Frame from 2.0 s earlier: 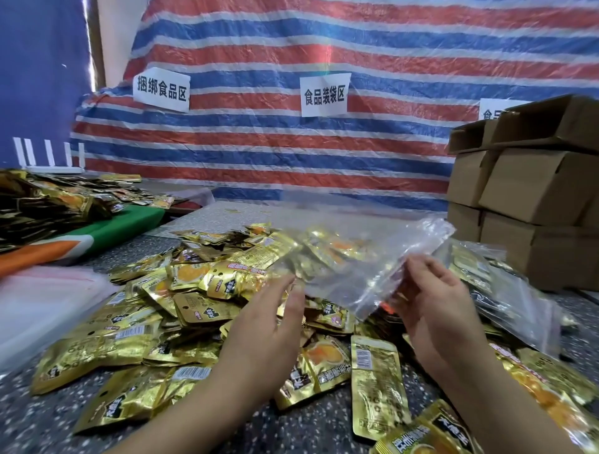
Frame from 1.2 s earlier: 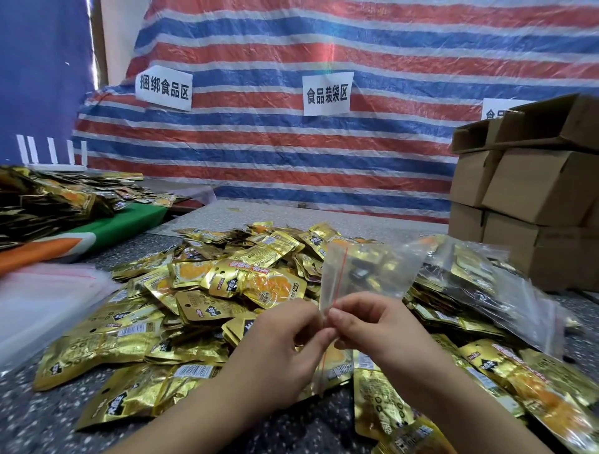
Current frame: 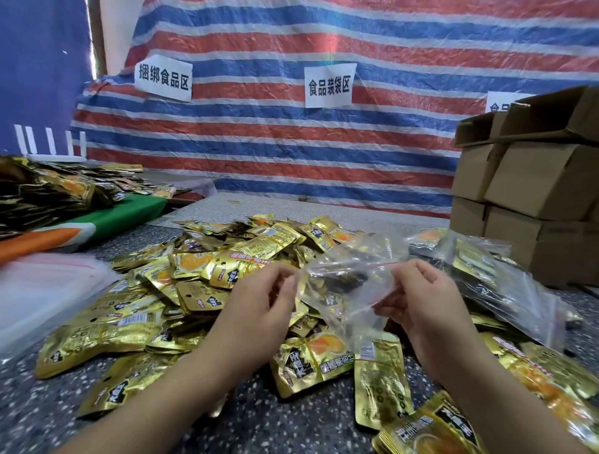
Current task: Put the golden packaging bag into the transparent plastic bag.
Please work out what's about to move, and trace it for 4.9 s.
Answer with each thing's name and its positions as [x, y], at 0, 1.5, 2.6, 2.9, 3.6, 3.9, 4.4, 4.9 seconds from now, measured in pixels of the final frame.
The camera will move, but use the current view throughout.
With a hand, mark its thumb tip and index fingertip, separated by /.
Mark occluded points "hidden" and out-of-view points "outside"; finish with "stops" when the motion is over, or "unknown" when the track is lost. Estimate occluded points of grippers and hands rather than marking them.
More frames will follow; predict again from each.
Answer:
transparent zip bag: [351, 281] [320, 307] [321, 320] [321, 325] [320, 344] [311, 352] [305, 356] [306, 357]
stack of golden snack packets: hidden hidden [352, 227] [361, 241] [336, 245] [319, 250] stops
left hand: [296, 275]/[306, 279] [234, 213]/[242, 252] [274, 258]/[267, 272] [279, 264]/[272, 278] [303, 281]/[286, 302] [294, 271]/[289, 307] [291, 269]/[281, 303] [293, 268]/[286, 300]
right hand: [388, 271]/[387, 283] [333, 243]/[325, 254] [366, 221]/[355, 216] [375, 227]/[358, 235] [337, 239]/[326, 239] [312, 258]/[306, 253] [307, 254]/[309, 252] [336, 238]/[316, 243]

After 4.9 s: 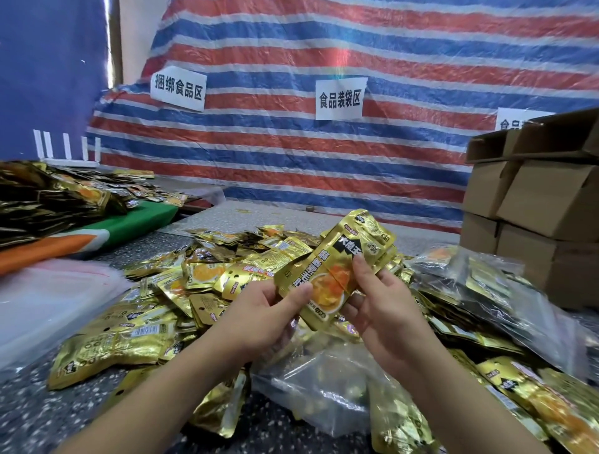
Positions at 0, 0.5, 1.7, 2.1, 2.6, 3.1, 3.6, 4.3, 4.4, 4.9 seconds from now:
transparent zip bag: [323, 379] [341, 364] [336, 355] [347, 373] [359, 387] [332, 314] [342, 287] [322, 323] [319, 325] [338, 352]
stack of golden snack packets: [335, 269] [376, 249] [350, 326] [360, 368] [366, 395] [332, 344] [334, 343] [323, 379] [322, 379] [329, 383]
left hand: [311, 286]/[301, 317] [307, 284]/[303, 305] [295, 270]/[313, 301] [310, 289]/[320, 316] [325, 302]/[338, 328] [279, 244]/[299, 268] [301, 179]/[321, 211] [291, 244]/[304, 262] [286, 241]/[297, 257] [321, 295]/[328, 313]
right hand: [354, 256]/[332, 259] [395, 243]/[376, 240] [349, 310]/[336, 304] [341, 331]/[344, 336] [345, 358]/[358, 359] [348, 294]/[352, 281] [385, 229]/[387, 221] [384, 207]/[369, 233] [398, 208]/[383, 227] [359, 258]/[363, 257]

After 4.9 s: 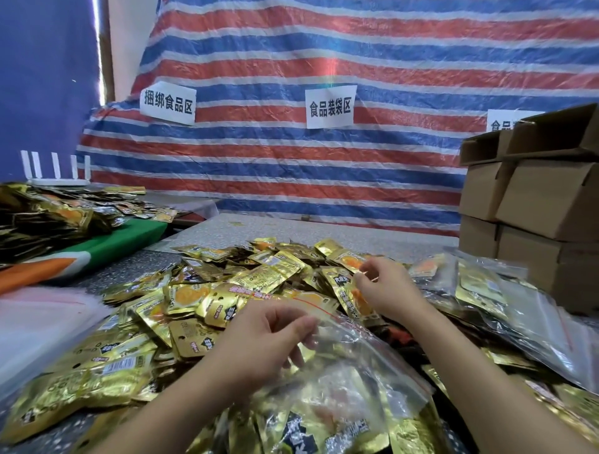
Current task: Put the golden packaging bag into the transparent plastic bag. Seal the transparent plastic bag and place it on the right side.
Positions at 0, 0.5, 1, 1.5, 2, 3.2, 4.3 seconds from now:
transparent zip bag: [332, 384] [328, 389] [327, 382] [325, 372] [315, 371] [309, 373] [314, 383]
stack of golden snack packets: [346, 292] [339, 288] [340, 282] [355, 240] [377, 220] [293, 327] hidden
left hand: [312, 317]/[319, 339] [313, 318]/[318, 340] [310, 313]/[316, 333] [291, 293]/[299, 313] [285, 285]/[293, 305] [277, 270]/[295, 296] [285, 280]/[308, 303]
right hand: [354, 271]/[358, 269] [334, 307]/[351, 290] [348, 266]/[352, 270] [369, 224]/[360, 233] [396, 205]/[380, 204] [324, 307]/[311, 282] [327, 310]/[324, 304]

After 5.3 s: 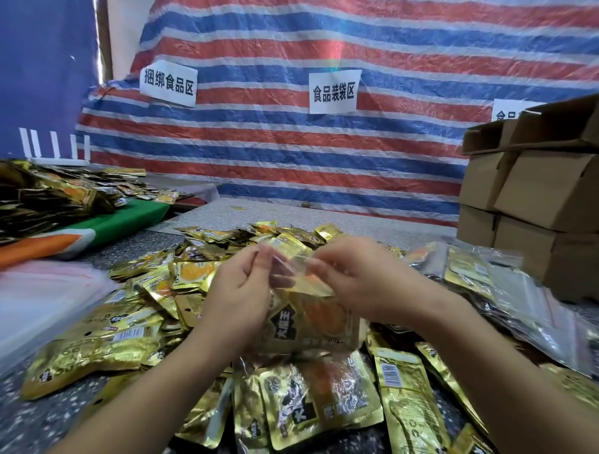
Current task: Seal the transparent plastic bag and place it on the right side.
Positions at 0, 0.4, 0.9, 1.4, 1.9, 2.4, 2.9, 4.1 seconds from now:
transparent zip bag: [307, 351] [310, 334] [312, 335] [310, 344] [309, 343] [309, 347] [308, 347] [299, 340]
stack of golden snack packets: [307, 321] [308, 320] [314, 333] [307, 335] [310, 339] [309, 338] [307, 338] [299, 342]
left hand: [267, 243]/[288, 265] [257, 228]/[279, 241] [271, 242]/[291, 256] [257, 235]/[281, 245] [261, 240]/[274, 245] [261, 242]/[273, 246] [259, 245]/[267, 251] [252, 235]/[263, 255]
right hand: [302, 261]/[316, 285] [334, 248]/[338, 255] [342, 251]/[335, 232] [322, 252]/[326, 264] [334, 247]/[328, 251] [268, 244]/[274, 253] [262, 246]/[268, 255] [308, 256]/[316, 264]

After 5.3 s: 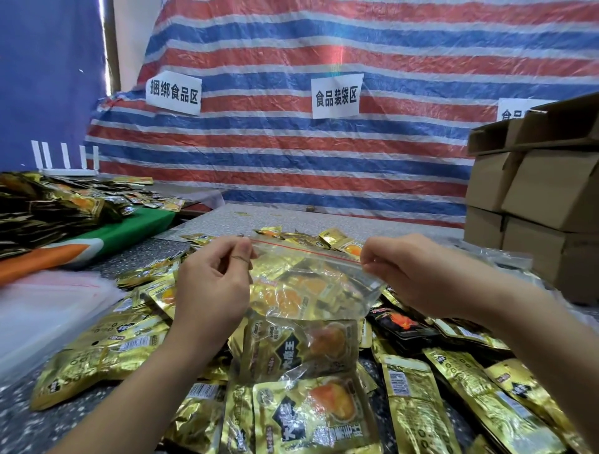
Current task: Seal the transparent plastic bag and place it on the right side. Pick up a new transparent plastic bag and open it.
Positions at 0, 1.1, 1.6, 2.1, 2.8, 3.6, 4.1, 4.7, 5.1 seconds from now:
transparent zip bag: [304, 348] [309, 350] [303, 350] [305, 342] [501, 276] [493, 277] [489, 278] [489, 275] [498, 281]
left hand: [245, 239]/[260, 259] [247, 239]/[275, 258] [263, 246]/[273, 252] [227, 224]/[251, 229] [250, 240]/[263, 246] [259, 246]/[274, 255] [267, 252]/[280, 262] [274, 264]/[282, 271] [282, 274]/[290, 280]
right hand: [361, 262]/[368, 273] [346, 267]/[359, 281] [337, 288]/[335, 282] [326, 351]/[323, 342] [464, 279]/[444, 272] [465, 250]/[473, 245] [428, 288]/[447, 257] [432, 284]/[446, 254] [422, 272]/[434, 254]

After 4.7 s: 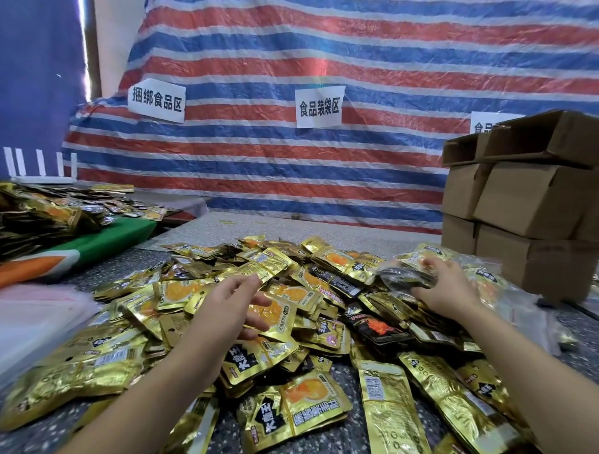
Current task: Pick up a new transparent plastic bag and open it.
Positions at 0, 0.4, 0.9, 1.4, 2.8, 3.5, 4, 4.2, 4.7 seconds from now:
transparent zip bag: [459, 281] [464, 286] [468, 293] stops
transparent zip bag: hidden hidden outside outside [313, 337] [312, 329] [321, 332] [321, 325] [338, 322]
left hand: [254, 274]/[262, 281] [262, 284]/[269, 290] [190, 284]/[191, 299] [54, 331]/[40, 340] [356, 363]/[373, 321] [333, 340]/[337, 339] [348, 349]/[329, 357] [342, 349]/[330, 357] [332, 356]/[314, 361]
right hand: [408, 290]/[421, 261] [397, 279]/[409, 262] [334, 271]/[331, 272] [345, 320]/[336, 340] [363, 317]/[350, 331] [351, 321]/[338, 321] [344, 324]/[328, 326] [342, 324]/[330, 325] [325, 341]/[314, 346]

